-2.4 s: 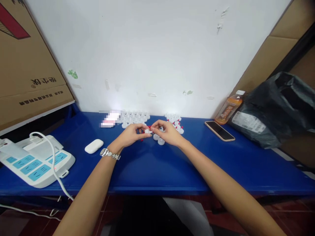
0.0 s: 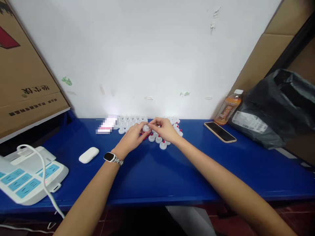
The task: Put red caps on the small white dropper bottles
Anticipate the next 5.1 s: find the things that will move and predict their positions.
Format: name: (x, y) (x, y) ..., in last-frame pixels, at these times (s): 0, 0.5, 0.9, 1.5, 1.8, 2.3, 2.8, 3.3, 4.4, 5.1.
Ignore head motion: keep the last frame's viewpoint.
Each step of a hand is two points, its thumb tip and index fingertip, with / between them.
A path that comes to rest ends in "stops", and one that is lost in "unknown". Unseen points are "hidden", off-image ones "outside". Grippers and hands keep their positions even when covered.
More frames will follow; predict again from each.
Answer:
small white dropper bottle: (146, 128) (130, 131) (133, 131) (146, 136) (146, 136) (148, 136) (147, 138) hidden hidden hidden
small red cap: hidden hidden (141, 138) (150, 131) (148, 131) (150, 131) (149, 135) hidden hidden hidden
bunch of red-capped white dropper bottles: (162, 136) (162, 136) (162, 136) (162, 136) (162, 136) (162, 136) (162, 136) (162, 136) (162, 136) (168, 126)
left hand: (150, 132)/(150, 126) (137, 131)/(133, 134) (139, 133)/(136, 136) (151, 138)/(148, 140) (150, 137)/(147, 139) (151, 138)/(150, 138) (151, 141)/(147, 136) (142, 129)/(143, 135) (155, 129)/(154, 129) (151, 117)/(155, 117)
right hand: (149, 125)/(149, 126) (140, 144)/(142, 142) (143, 141)/(144, 142) (150, 129)/(150, 129) (148, 129)/(148, 133) (149, 128)/(152, 133) (151, 135)/(152, 134) (147, 140)/(148, 138) (169, 117)/(169, 117) (155, 126)/(158, 123)

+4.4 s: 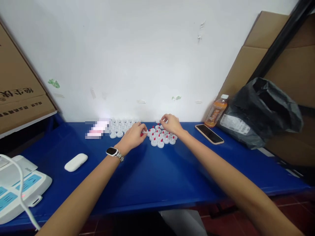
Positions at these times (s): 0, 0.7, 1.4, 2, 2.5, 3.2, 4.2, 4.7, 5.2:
small white dropper bottle: hidden hidden hidden hidden (166, 122) (141, 136) (139, 142) (140, 143) (143, 143)
small red cap: hidden hidden hidden hidden hidden hidden (144, 140) (145, 138) (144, 158)
bunch of red-capped white dropper bottles: (160, 136) (159, 130) (157, 125) (155, 124) (152, 125) stops
left hand: (147, 133)/(147, 132) (144, 121)/(148, 120) (152, 128)/(153, 128) (150, 134)/(151, 133) (155, 135)/(156, 135) (145, 140)/(145, 134) (143, 145)/(142, 146) (144, 146)/(143, 147) (146, 147)/(148, 142)
right hand: (161, 121)/(162, 121) (147, 130)/(150, 127) (163, 128)/(166, 122) (153, 132)/(153, 123) (167, 121)/(166, 121) (146, 132)/(144, 132) (146, 142)/(145, 143) (147, 138)/(145, 139) (145, 135)/(145, 136)

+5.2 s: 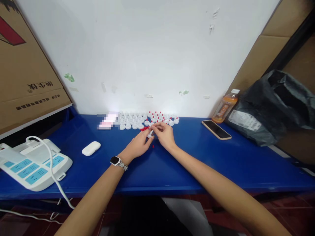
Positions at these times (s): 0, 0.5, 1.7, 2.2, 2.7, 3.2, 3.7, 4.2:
small white dropper bottle: (150, 134) (150, 134) (152, 132) (159, 132) stops
small white dropper bottle: hidden hidden hidden hidden (172, 121) (173, 121) (174, 125) (171, 129)
left hand: (153, 138)/(154, 134) (153, 137)/(152, 138) (154, 135)/(154, 134) (148, 145)/(144, 142) (157, 136)/(158, 136) (162, 131)/(161, 135) (162, 134)/(160, 138) (163, 135)/(160, 138)
right hand: (152, 126)/(152, 127) (152, 126)/(150, 129) (151, 127)/(153, 129) (160, 129)/(159, 129) (174, 122)/(172, 123) (172, 121)/(172, 120) (177, 127)/(175, 125) (174, 130)/(172, 127)

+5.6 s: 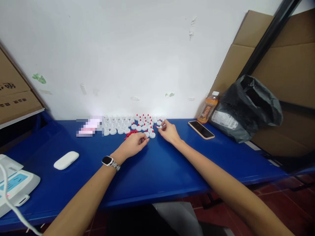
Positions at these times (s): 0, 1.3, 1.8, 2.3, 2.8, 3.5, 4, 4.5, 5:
small white dropper bottle: hidden (154, 118) (126, 131) (128, 135) (139, 140) (140, 138) hidden hidden hidden
small red cap: (145, 142) (145, 142) (145, 142) (139, 141) (142, 135) hidden hidden hidden hidden
left hand: (150, 140)/(148, 144) (139, 131)/(140, 133) (132, 133)/(131, 134) (136, 136)/(132, 138) (144, 142)/(142, 142) (145, 141)/(142, 142) (147, 141)/(148, 141) (150, 132)/(151, 133) (143, 130)/(143, 128)
right hand: (160, 129)/(160, 126) (156, 115)/(155, 117) (132, 145)/(132, 139) (137, 141)/(139, 142) (139, 134)/(143, 136) (141, 132)/(144, 136) (164, 122)/(165, 123) (160, 115)/(160, 115) (159, 113)/(157, 114)

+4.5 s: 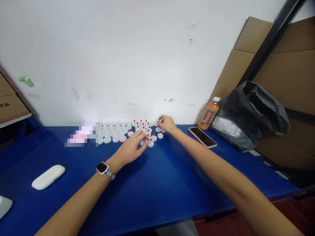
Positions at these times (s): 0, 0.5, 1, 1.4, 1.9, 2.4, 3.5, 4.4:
small white dropper bottle: (157, 124) (156, 122) (128, 145) (118, 142) (124, 143) (123, 143) (135, 149) (135, 148)
small red cap: hidden hidden hidden hidden hidden (131, 147) (137, 144) (137, 142)
left hand: (148, 141)/(149, 143) (140, 139)/(140, 137) (132, 149)/(134, 142) (122, 142)/(120, 146) (128, 145)/(126, 147) (128, 143)/(127, 147) (138, 153)/(139, 148) (138, 152)/(139, 148)
right hand: (159, 121)/(158, 121) (158, 119)/(156, 120) (130, 140)/(130, 142) (130, 147)/(130, 146) (130, 149)/(130, 148) (131, 150)/(133, 151) (135, 144)/(137, 144) (134, 140)/(141, 144)

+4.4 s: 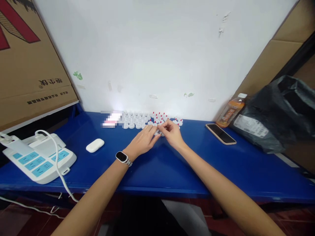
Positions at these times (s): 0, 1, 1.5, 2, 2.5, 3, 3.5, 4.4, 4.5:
small white dropper bottle: hidden (171, 114) (169, 112) (146, 126) (142, 128) (151, 130) (151, 131) (150, 132) (153, 135)
small red cap: hidden hidden hidden hidden (149, 132) (154, 124) (155, 126) (154, 129) (154, 132)
left hand: (160, 135)/(159, 133) (159, 123)/(158, 128) (155, 122)/(154, 126) (150, 129)/(149, 124) (147, 130)/(144, 131) (155, 133)/(153, 133) (155, 133)/(154, 133) (154, 134)/(150, 124) (152, 131)/(150, 124)
right hand: (158, 125)/(162, 129) (174, 113)/(173, 115) (173, 110)/(170, 111) (151, 121)/(150, 122) (150, 135)/(149, 136) (155, 124)/(156, 124) (155, 123)/(155, 128) (153, 130)/(155, 133) (154, 133)/(156, 135)

